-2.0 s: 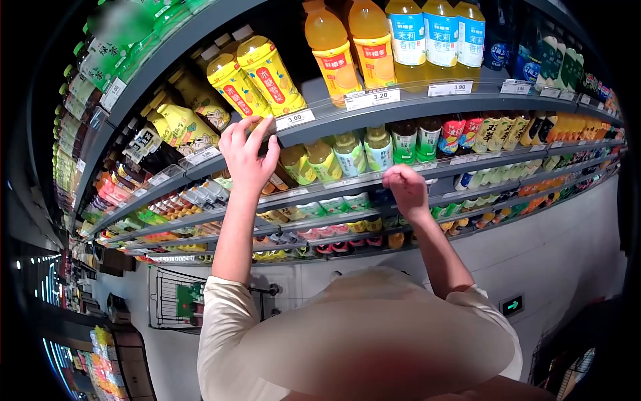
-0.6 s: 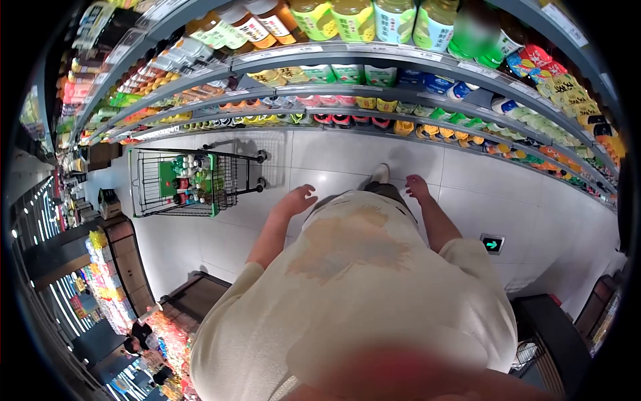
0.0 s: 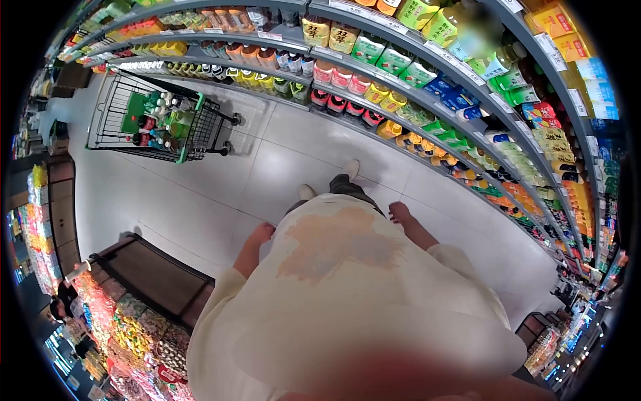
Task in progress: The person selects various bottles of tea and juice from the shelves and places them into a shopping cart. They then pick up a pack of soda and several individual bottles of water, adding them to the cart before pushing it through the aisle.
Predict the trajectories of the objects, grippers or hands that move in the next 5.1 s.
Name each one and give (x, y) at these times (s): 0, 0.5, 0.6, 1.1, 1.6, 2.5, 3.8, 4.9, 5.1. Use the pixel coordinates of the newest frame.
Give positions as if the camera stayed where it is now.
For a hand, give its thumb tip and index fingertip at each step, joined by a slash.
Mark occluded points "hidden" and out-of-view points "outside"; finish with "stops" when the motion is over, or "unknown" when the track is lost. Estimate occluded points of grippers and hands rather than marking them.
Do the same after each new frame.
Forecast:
pink-labelled peach drink bottle: (359, 85) (359, 85) (359, 85) (359, 85) (357, 86) (326, 122) (260, 195) (197, 195) (187, 203)
yellow drink bottle with white cap: (376, 93) (376, 93) (376, 93) (376, 93) (376, 93) (376, 93) (355, 98) (164, 123) (165, 123)
left hand: (273, 233)/(273, 229) (269, 226)/(270, 227) (270, 225)/(271, 226) (269, 227)/(270, 228) (287, 220)/(287, 222) (318, 125)/(305, 99) (253, 187)/(252, 188) (179, 194)/(182, 193) (167, 199)/(170, 199)
right hand: (387, 207)/(386, 209) (376, 191)/(375, 190) (377, 190)/(377, 189) (375, 100)/(379, 87) (355, 73)/(361, 67) (336, 104)/(337, 99) (363, 100)/(363, 96) (164, 115)/(163, 110) (164, 119)/(162, 114)

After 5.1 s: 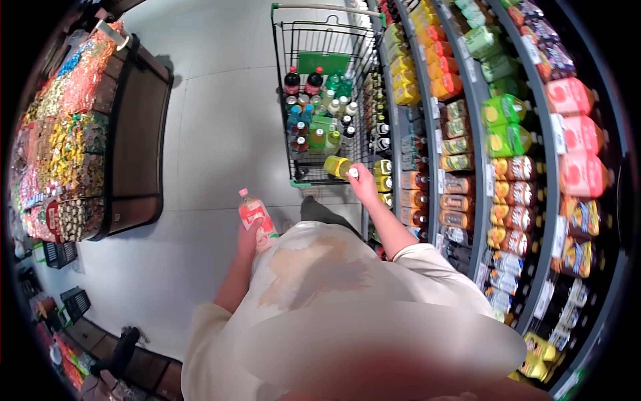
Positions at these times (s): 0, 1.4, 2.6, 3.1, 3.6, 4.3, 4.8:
pink-labelled peach drink bottle: (256, 220) (239, 174) (328, 159) (319, 158) stops
yellow drink bottle with white cap: (340, 168) (298, 160) stops
wire shopping cart with green trim: (322, 105) (322, 105) (322, 105) (322, 105) (322, 105) (319, 120) (320, 120)
left hand: (260, 218)/(258, 214) (247, 175)/(237, 169) (250, 182)/(245, 176) (249, 265)/(248, 266) (251, 249)/(252, 245) (226, 218)/(231, 214) (211, 191)/(214, 192)
right hand: (348, 173)/(353, 167) (299, 159)/(298, 151) (332, 154)/(336, 152) (319, 146)/(322, 151) (313, 142)/(318, 148) (319, 191)/(324, 183) (311, 197)/(320, 180)

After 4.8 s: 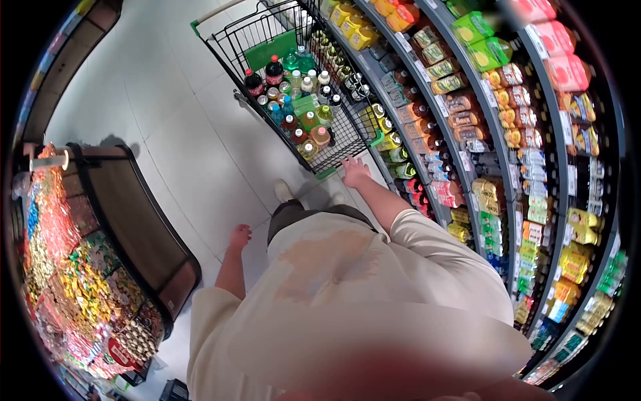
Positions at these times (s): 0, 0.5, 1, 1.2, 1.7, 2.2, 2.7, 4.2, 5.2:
wire shopping cart with green trim: (301, 103) (286, 83) stops
left hand: (247, 228)/(249, 226) (272, 248)/(270, 248) (335, 234)/(332, 230) (355, 230)/(350, 230) (398, 220)/(393, 221) (449, 259)/(447, 259) (440, 259)/(438, 258) (457, 330)/(457, 329) (449, 364)/(449, 362)
right hand: (344, 180)/(342, 160) (372, 239)/(370, 233) (383, 301)/(380, 302) (366, 301)/(363, 301) (395, 306)/(391, 305) (402, 316)/(400, 314) (406, 330)/(404, 327) (410, 359)/(408, 357) (407, 379)/(407, 378)

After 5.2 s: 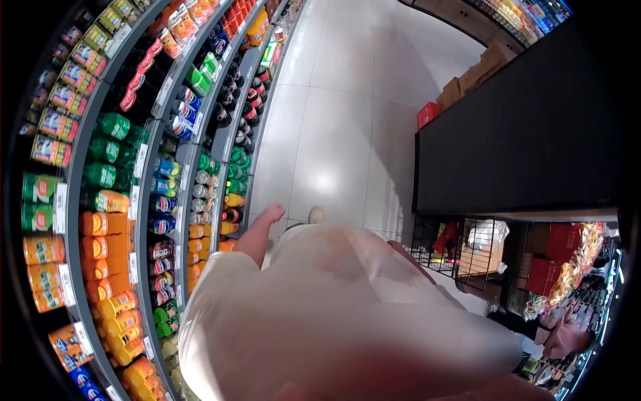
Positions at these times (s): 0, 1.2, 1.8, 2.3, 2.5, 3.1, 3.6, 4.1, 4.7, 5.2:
left hand: (283, 209)/(282, 215) (309, 147)/(309, 150) (290, 84)/(291, 89) (286, 101)/(289, 106) (292, 97)/(295, 102) (295, 66)/(296, 71) (314, 90)/(315, 93) (303, 99)/(306, 100) stops
right hand: (379, 249)/(377, 245) (407, 90)/(405, 92) (388, 71)/(388, 74) (345, 50)/(344, 53) (332, 37)/(333, 40) (301, 28)/(302, 30) (291, 41)/(294, 41) outside unknown

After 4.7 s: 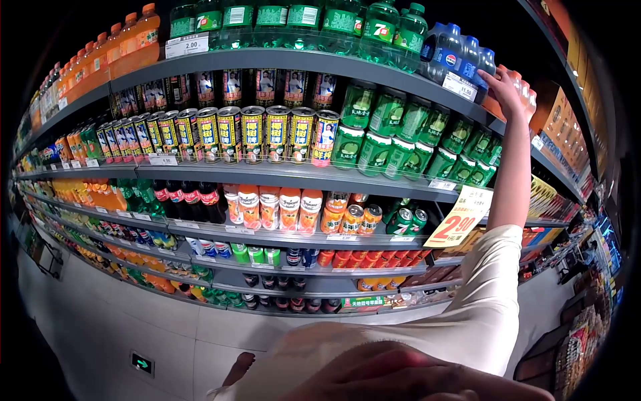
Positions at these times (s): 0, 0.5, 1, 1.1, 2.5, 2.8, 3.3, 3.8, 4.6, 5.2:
blue and yellow drink bottle: (124, 260) (124, 260) (124, 260) (124, 260) (124, 260) (124, 260) (124, 260) (124, 260) (145, 236) (123, 245)
left hand: (258, 356)/(260, 358) (259, 356)/(260, 357) (261, 365)/(263, 366) (262, 369)/(265, 370) outside (213, 390)/(217, 390) (173, 380)/(177, 383) (180, 390)/(185, 392) (121, 353)/(124, 355) (117, 319)/(119, 318)
right hand: (480, 72)/(489, 69) (475, 68)/(480, 57) (477, 68)/(479, 59) (479, 66)/(485, 59) (282, 324)/(282, 325) (303, 323)/(306, 324) (185, 291)/(182, 288) (146, 256)/(146, 247) (161, 237)/(169, 236) (140, 263)/(143, 248)

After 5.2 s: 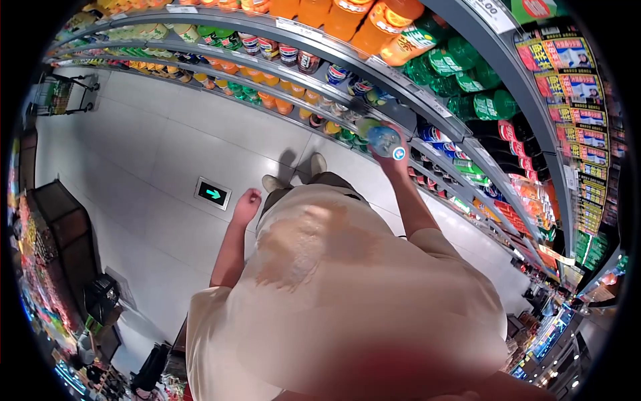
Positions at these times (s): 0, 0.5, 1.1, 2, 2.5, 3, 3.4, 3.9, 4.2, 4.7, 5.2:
blue and yellow drink bottle: (382, 138) (373, 145) (406, 118) (407, 123) (396, 107) stops
clear water bottle with white cap: hidden hidden hidden hidden (357, 120) (351, 119) (344, 134) (280, 174) (257, 210) stops
left hand: (259, 197)/(258, 193) (306, 164)/(310, 157) (256, 233)/(255, 235) (251, 223)/(252, 223) (255, 226)/(256, 227) (264, 241)/(265, 241) (280, 208)/(273, 201) (289, 181)/(280, 172) (265, 204)/(260, 202) stops
right hand: (370, 146)/(384, 127) (359, 155)/(374, 137) (394, 122)/(412, 114) (396, 126)/(413, 122) (354, 121)/(355, 121) (353, 114)/(357, 118) (342, 142)/(345, 134) (334, 151)/(332, 141) (385, 131)/(392, 133) (385, 136)/(395, 130) (388, 130)/(394, 128)

